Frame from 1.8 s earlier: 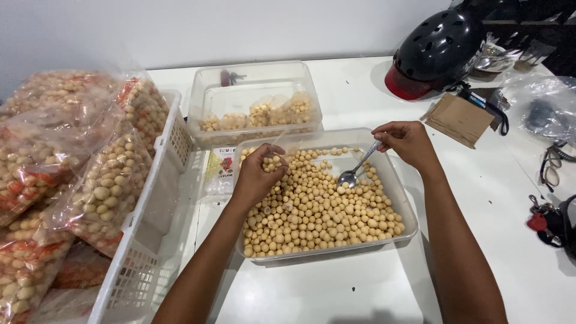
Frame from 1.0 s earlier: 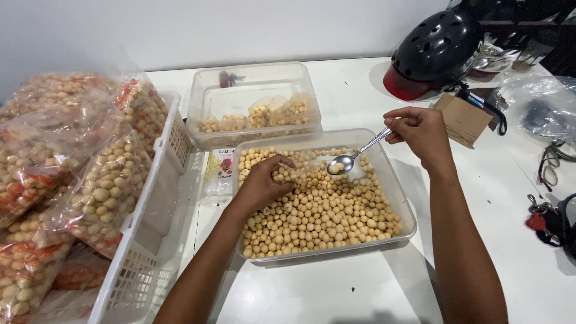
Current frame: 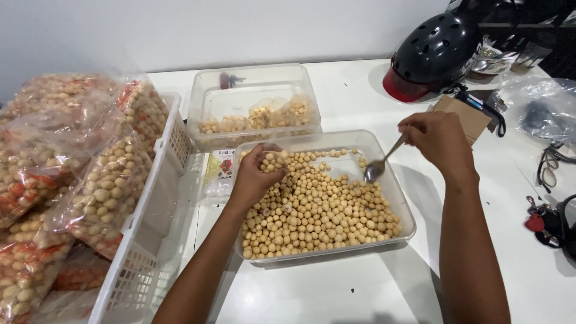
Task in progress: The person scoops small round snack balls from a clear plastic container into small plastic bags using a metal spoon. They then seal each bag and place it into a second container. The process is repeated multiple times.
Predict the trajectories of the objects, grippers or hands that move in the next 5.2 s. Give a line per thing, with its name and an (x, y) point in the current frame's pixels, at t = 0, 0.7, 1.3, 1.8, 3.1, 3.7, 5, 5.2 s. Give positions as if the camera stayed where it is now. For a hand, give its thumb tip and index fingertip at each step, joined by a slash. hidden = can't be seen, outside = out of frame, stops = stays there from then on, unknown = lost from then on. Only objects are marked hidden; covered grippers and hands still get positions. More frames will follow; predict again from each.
metal spoon: (385, 159) (392, 201) (402, 196) stops
small clear plastic bag of snack balls: (273, 161) (267, 156) (267, 155) (267, 151) (281, 166) (288, 173) (290, 183) (291, 182)
left hand: (287, 173)/(281, 153) (282, 164)/(273, 147) (282, 162)/(272, 145) (281, 161)/(271, 141) (298, 182)/(294, 160) (297, 192)/(298, 164) (307, 209)/(305, 170) (307, 204)/(304, 172)
right hand: (404, 130)/(399, 129) (404, 190)/(409, 190) unknown

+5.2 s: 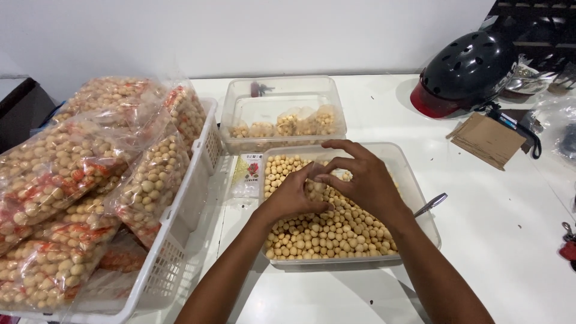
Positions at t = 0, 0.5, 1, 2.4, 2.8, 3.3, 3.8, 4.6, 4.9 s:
metal spoon: (428, 206) (428, 206) (415, 215) (399, 176) (390, 173) (388, 177) (378, 164) (386, 142) (406, 157)
small clear plastic bag of snack balls: (316, 186) (298, 171) (291, 165) (295, 168) (297, 171) (297, 172) (313, 185) (303, 175) (301, 172)
left hand: (330, 209)/(329, 178) (309, 186)/(309, 168) (301, 167)/(296, 166) (303, 179)/(304, 168) (306, 179)/(305, 166) (306, 183)/(306, 169) (311, 199)/(318, 179) (305, 188)/(309, 173) (303, 182)/(307, 168)
right hand: (320, 178)/(325, 177) (365, 176)/(363, 149) (425, 209)/(430, 196) (419, 150)/(418, 149) (407, 150)/(405, 146) (405, 151)/(402, 149) (405, 137)/(403, 134) (423, 123)/(419, 122) (414, 141)/(412, 136)

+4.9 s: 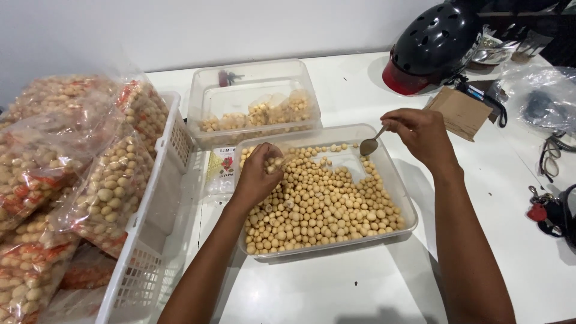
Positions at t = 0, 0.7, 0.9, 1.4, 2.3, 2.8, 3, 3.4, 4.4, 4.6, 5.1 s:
metal spoon: (376, 138) (377, 147) (378, 152) (377, 152) (380, 157) (366, 149) (359, 143) (360, 146) (357, 152) (351, 144) (348, 153)
right hand: (385, 120)/(383, 116) (384, 129)/(379, 128) (388, 128)/(382, 128) (387, 127)/(386, 136) (394, 121)/(390, 135) (389, 114)/(381, 127) (386, 114)/(379, 124) (386, 118)/(378, 129) (382, 125)/(374, 132) (377, 122)/(371, 129) (374, 127)/(366, 135)

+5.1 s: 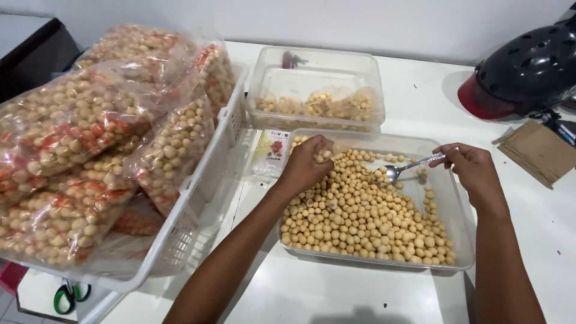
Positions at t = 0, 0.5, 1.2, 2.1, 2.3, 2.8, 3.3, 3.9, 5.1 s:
metal spoon: (407, 167) (409, 157) (410, 154) (403, 140) (404, 150) (395, 157) (390, 152) (396, 145) (377, 154)
small clear plastic bag of snack balls: (324, 154) (326, 158) (332, 160) (313, 142) (308, 142) (309, 142) (312, 147) (319, 151) (332, 158)
left hand: (332, 163)/(333, 153) (334, 169)/(335, 154) (336, 175)/(338, 157) (322, 149)/(319, 138) (322, 140)/(318, 142) (324, 151)/(318, 143) (321, 155)/(322, 145) (326, 161)/(329, 149) (333, 175)/(343, 149)
right hand: (446, 147)/(433, 153) (450, 136)/(438, 142) (462, 133)/(449, 137) (449, 129)/(439, 132) (428, 140)/(426, 144) (423, 152)/(417, 151) (426, 150)/(415, 148) (444, 138)/(433, 136) (426, 152)/(416, 142)

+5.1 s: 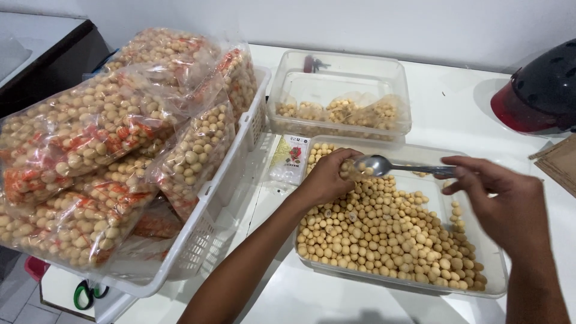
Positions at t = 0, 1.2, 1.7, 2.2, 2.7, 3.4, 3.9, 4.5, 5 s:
metal spoon: (402, 167) (423, 160) (414, 168) (422, 164) (428, 166) (433, 167) (462, 182) (442, 185) (441, 179)
small clear plastic bag of snack balls: (353, 169) (334, 151) (333, 149) (340, 153) (345, 164) (356, 170) stops
left hand: (353, 186)/(365, 161) (339, 154)/(348, 144) (344, 153)/(347, 145) (358, 162)/(353, 148) (349, 174)/(356, 159) (357, 185)/(360, 165) (351, 185)/(358, 164) stops
right hand: (459, 169)/(447, 157) (468, 151)/(457, 157) (454, 158)/(446, 163) (466, 153)/(454, 154) (485, 148)/(474, 147) (496, 151)/(482, 150) (550, 172)/(537, 166) (523, 162)/(507, 164) (513, 161)/(498, 160)

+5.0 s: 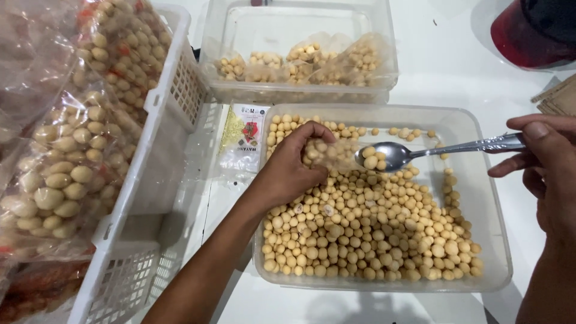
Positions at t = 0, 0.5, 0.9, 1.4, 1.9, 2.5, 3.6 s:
metal spoon: (434, 151) (414, 154) (420, 141) (423, 127) (401, 139) (400, 137) (400, 142)
small clear plastic bag of snack balls: (329, 154) (331, 157) (331, 154) (311, 136) (307, 139) (311, 137) (306, 137)
left hand: (323, 175)/(331, 146) (331, 182)/(339, 144) (330, 173)/(333, 147) (316, 149)/(315, 132) (328, 145)/(318, 140) (329, 147)/(326, 135) (315, 151)/(315, 136)
right hand: (534, 125)/(510, 122) (499, 136)/(485, 132) (542, 151)/(519, 141) (480, 116)/(468, 112) (445, 121)/(442, 122) (454, 120)/(445, 117) (446, 122)/(438, 124)

